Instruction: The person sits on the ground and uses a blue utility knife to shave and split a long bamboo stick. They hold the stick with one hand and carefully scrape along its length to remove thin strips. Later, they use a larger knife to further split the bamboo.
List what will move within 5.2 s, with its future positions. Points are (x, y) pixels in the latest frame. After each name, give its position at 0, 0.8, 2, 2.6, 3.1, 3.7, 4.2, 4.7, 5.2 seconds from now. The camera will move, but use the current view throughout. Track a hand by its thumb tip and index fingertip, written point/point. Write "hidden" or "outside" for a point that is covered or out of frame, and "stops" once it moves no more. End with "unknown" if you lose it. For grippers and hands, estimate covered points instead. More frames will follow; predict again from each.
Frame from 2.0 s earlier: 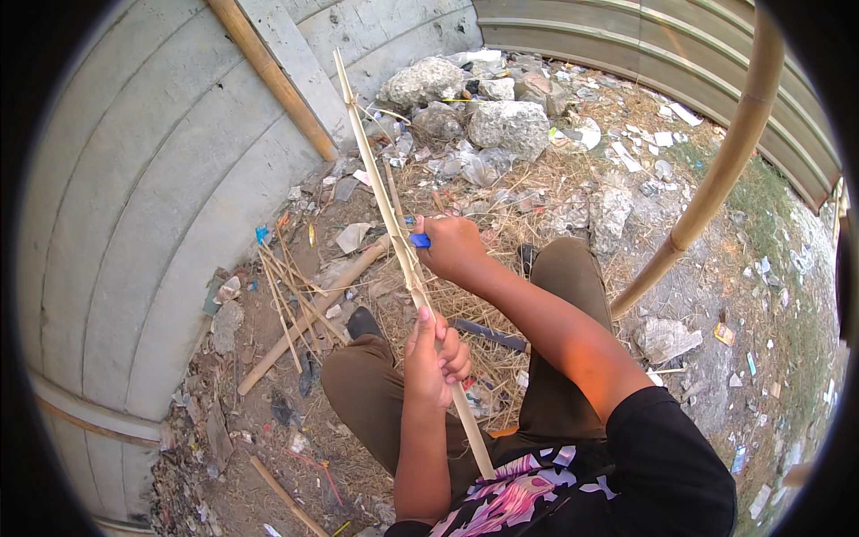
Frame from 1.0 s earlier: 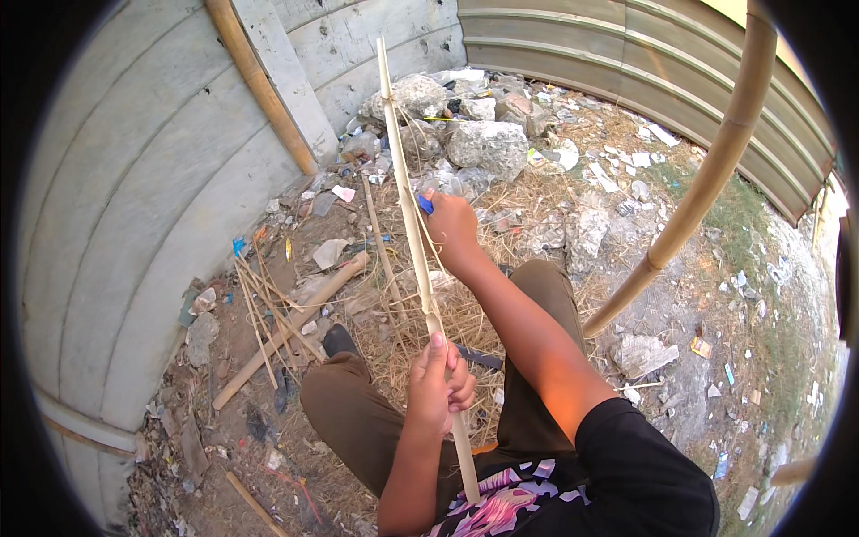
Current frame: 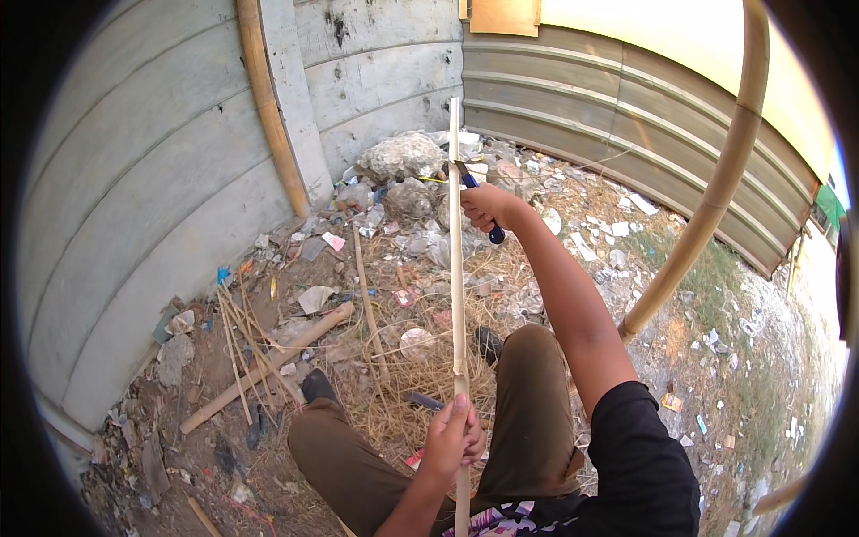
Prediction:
long flat bamboo strip: (458, 309) (400, 326) (443, 306) (352, 367) (357, 363) (294, 374) (285, 322) (286, 333) (308, 330)
blue utility knife: (474, 191) (420, 341) (459, 262) hidden hidden (514, 422) stops
large knife with wooden handle: (427, 401) (427, 401) (427, 401) (427, 401) (427, 401) (452, 374) (472, 352) (410, 373) (411, 386)
left hand: (457, 397)/(470, 422) (408, 375)/(426, 399) (452, 385)/(467, 406) (353, 418)/(364, 404) (346, 440)/(357, 436) (278, 399)/(323, 357) (301, 325)/(318, 333) (298, 341)/(321, 355) (320, 330)/(339, 346)
right hand: (452, 201)/(476, 210) (409, 325)/(422, 334) (443, 267)/(455, 278) (484, 421)/(483, 414) (489, 433)/(494, 421) (477, 410)/(481, 400) (486, 351)/(500, 342) (431, 411)/(443, 419) (432, 424)/(446, 423)

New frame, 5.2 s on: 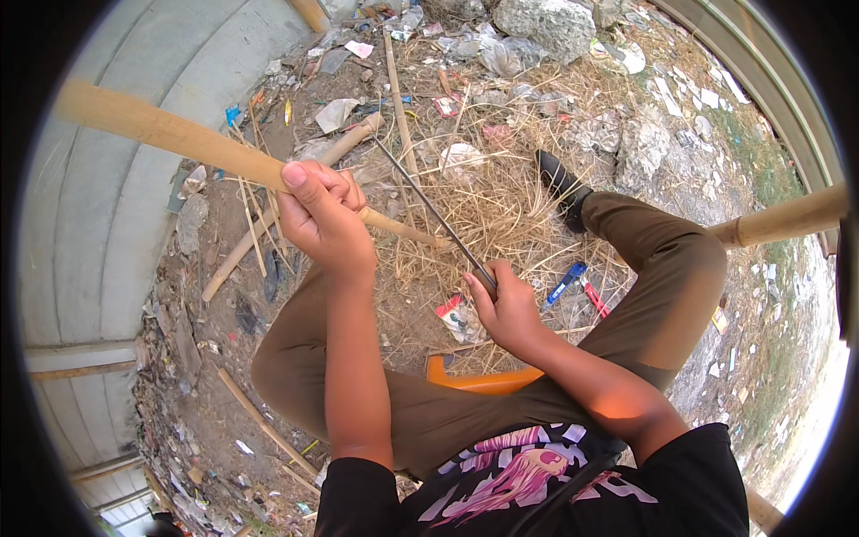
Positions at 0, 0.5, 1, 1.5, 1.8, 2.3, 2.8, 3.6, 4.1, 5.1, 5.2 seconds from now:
long flat bamboo strip: (268, 172) (285, 184) (254, 185) (238, 195) (237, 196) (256, 176) (228, 201) (218, 205) (195, 323) (520, 164) (522, 158)
blue utility knife: (565, 282) (565, 282) (565, 282) (565, 282) (565, 282) (565, 282) (565, 282) (546, 286) (532, 225) (642, 193) (638, 196)
large knife with wooden handle: (446, 228) (457, 241) (457, 262) (477, 279) (439, 223) (481, 258) (494, 277) stops
left hand: (284, 170)/(326, 186) (300, 185)/(341, 191) (271, 181)/(313, 199) (267, 191)/(307, 207) (261, 194)/(300, 211) (286, 186)/(322, 200) (244, 206)/(284, 213) (228, 214)/(274, 210) (143, 384)/(202, 368) (494, 260)/(500, 230) (492, 251)/(504, 234)
right hand: (470, 283)/(487, 282) (478, 267)/(485, 286) (475, 290)/(487, 298) (483, 302)/(498, 302) (464, 288)/(480, 287) (494, 291)/(501, 280) (534, 273)/(548, 265) (535, 268)/(540, 265) (492, 197)/(481, 203) (545, 130)/(531, 130) (557, 125)/(533, 134)

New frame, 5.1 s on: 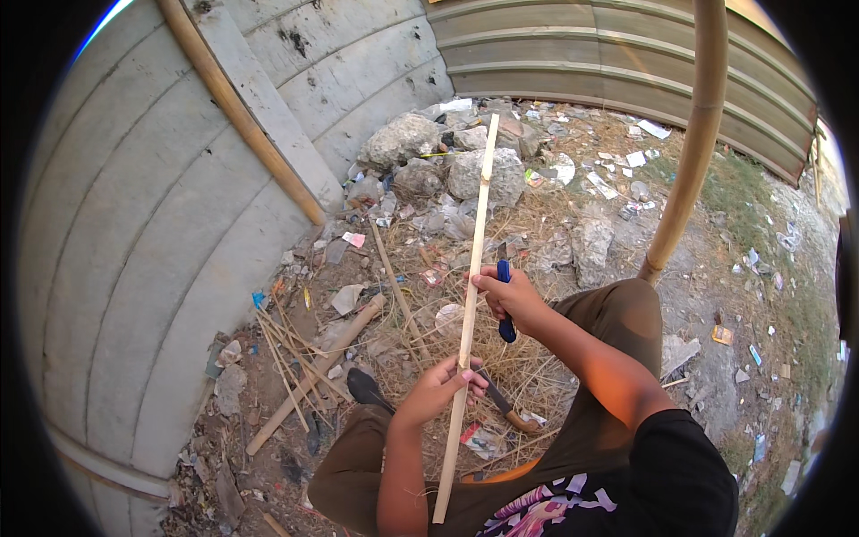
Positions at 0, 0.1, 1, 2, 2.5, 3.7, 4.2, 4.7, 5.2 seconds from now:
long flat bamboo strip: (471, 306) (470, 302) (454, 300) (443, 304) (433, 313) (431, 354) (393, 354) (395, 355) (397, 361)
blue utility knife: (505, 293) (505, 295) (486, 288) (480, 306) (490, 308) (492, 316) (464, 392) (459, 383) (455, 381)
left hand: (471, 372)/(474, 354) (468, 366)/(476, 355) (445, 349)/(478, 351) (453, 366)/(451, 362) (445, 392)/(439, 384) (454, 449)/(444, 436) (429, 437)/(423, 429) stops
right hand: (479, 278)/(473, 281) (486, 272)/(476, 283) (469, 295)/(478, 293) (463, 326)/(464, 311) (457, 334)/(460, 317) (454, 344)/(465, 333) (441, 425)/(440, 402) (442, 421)/(443, 393) (442, 421)/(442, 392)

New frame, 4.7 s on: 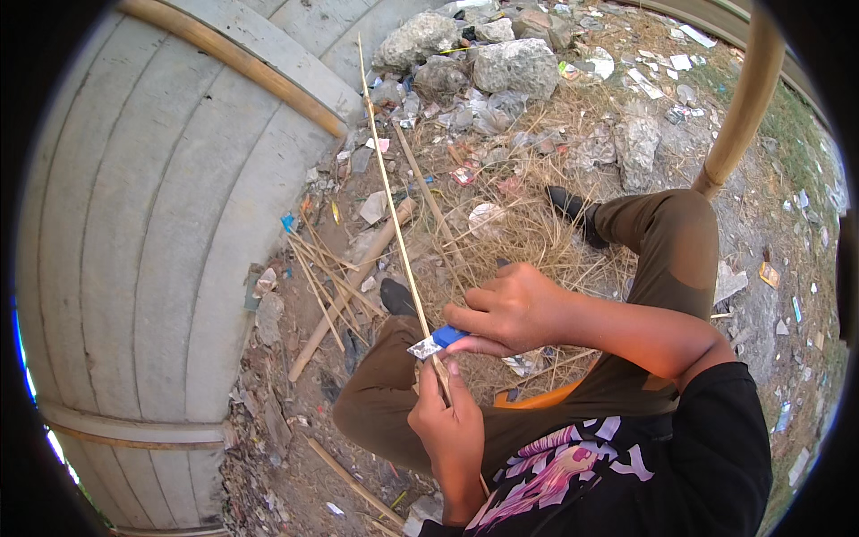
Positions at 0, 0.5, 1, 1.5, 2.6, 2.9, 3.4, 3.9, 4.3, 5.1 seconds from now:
long flat bamboo strip: (408, 271) (412, 278) (415, 280) (444, 264) (439, 278) (427, 269) (417, 268) (430, 274) (476, 275) (480, 275)
blue utility knife: (448, 336) (450, 333) (452, 329) (530, 160) (466, 255) (465, 278) (455, 309) (458, 282) (501, 185) (511, 150)
left hand: (451, 365)/(446, 353) (450, 366)/(446, 354) (454, 366)/(450, 356) (477, 387)/(469, 374) (470, 383)/(458, 366) (464, 375)/(452, 356) (459, 375)/(445, 358) (465, 376)/(454, 361) (494, 388)/(483, 370) (487, 416)/(479, 394)
right hand: (462, 349)/(464, 316) (463, 348)/(462, 314) (465, 342)/(463, 307) (511, 169)/(519, 168) (471, 271)/(483, 248) (471, 299)/(478, 274) (462, 326)/(477, 298) (464, 295)/(479, 273) (493, 199)/(509, 193) (503, 161)/(526, 162)

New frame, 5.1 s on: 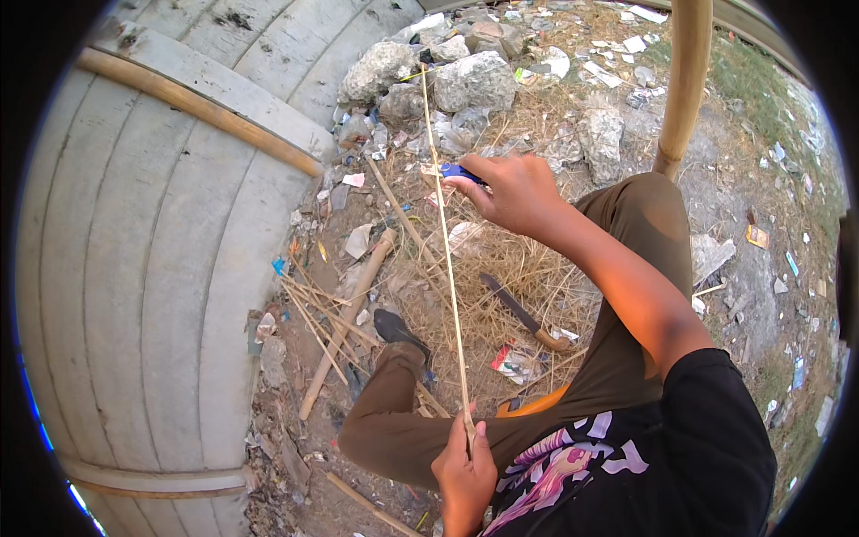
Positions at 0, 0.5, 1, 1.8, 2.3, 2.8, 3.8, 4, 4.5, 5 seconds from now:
long flat bamboo strip: (452, 295) (433, 291) (408, 289) (409, 296) (411, 303) (414, 305) (439, 295) (434, 304) (456, 316) (452, 328)
blue utility knife: (460, 172) (456, 202) (433, 307) (434, 304) (437, 323) (434, 319) (449, 265) (446, 289) (466, 225) (462, 236)
left hand: (479, 427)/(467, 408) (470, 416)/(459, 398) (429, 343)/(440, 344) (436, 355)/(439, 353) (436, 357)/(440, 353) (435, 359)/(441, 355) (465, 362)/(468, 364) (459, 363)/(462, 368) (470, 388)/(472, 393) (472, 410)/(468, 413)
right hand: (453, 185)/(477, 180) (452, 211)/(466, 223) (439, 319)/(448, 300) (437, 306)/(457, 290) (440, 330)/(461, 312) (438, 334)/(457, 313) (447, 280)/(468, 265) (447, 300)/(467, 285) (455, 233)/(474, 228) (455, 242)/(476, 237)

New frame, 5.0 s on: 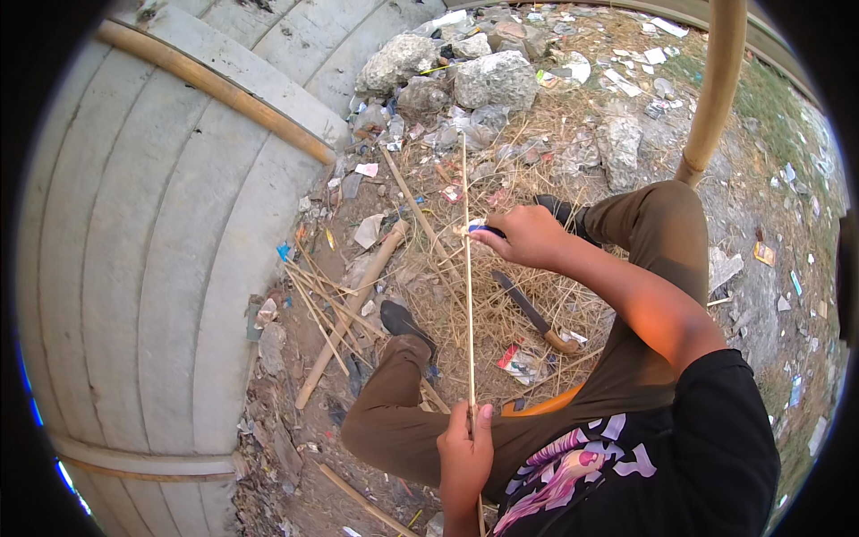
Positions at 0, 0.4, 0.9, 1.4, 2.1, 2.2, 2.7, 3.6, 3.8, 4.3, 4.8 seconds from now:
long flat bamboo strip: (470, 322) (481, 317) (434, 308) (428, 301) (456, 301) (457, 295) (481, 298) (406, 301) (409, 291) (454, 271) (480, 213)
blue utility knife: (485, 230) (485, 212) (456, 344) (453, 314) (467, 234) (471, 229) (489, 170) (442, 331) (446, 315) (460, 233) (499, 187)
left hand: (487, 408)/(480, 410) (496, 408)/(493, 412) (466, 385)/(476, 387) (465, 390)/(476, 395) (489, 393)/(495, 401) (492, 396)/(497, 404) (510, 411)/(511, 422) (451, 373)/(444, 368) (454, 374)/(443, 364) (484, 377)/(488, 361) (490, 372)/(505, 368)
right hand: (478, 235)/(497, 232) (485, 206)/(497, 237) (459, 356)/(464, 332) (457, 336)/(466, 312) (462, 252)/(475, 243) (464, 242)/(475, 232) (477, 175)/(494, 181) (449, 343)/(460, 318) (449, 333)/(463, 307) (464, 239)/(468, 257) (469, 203)/(472, 222)

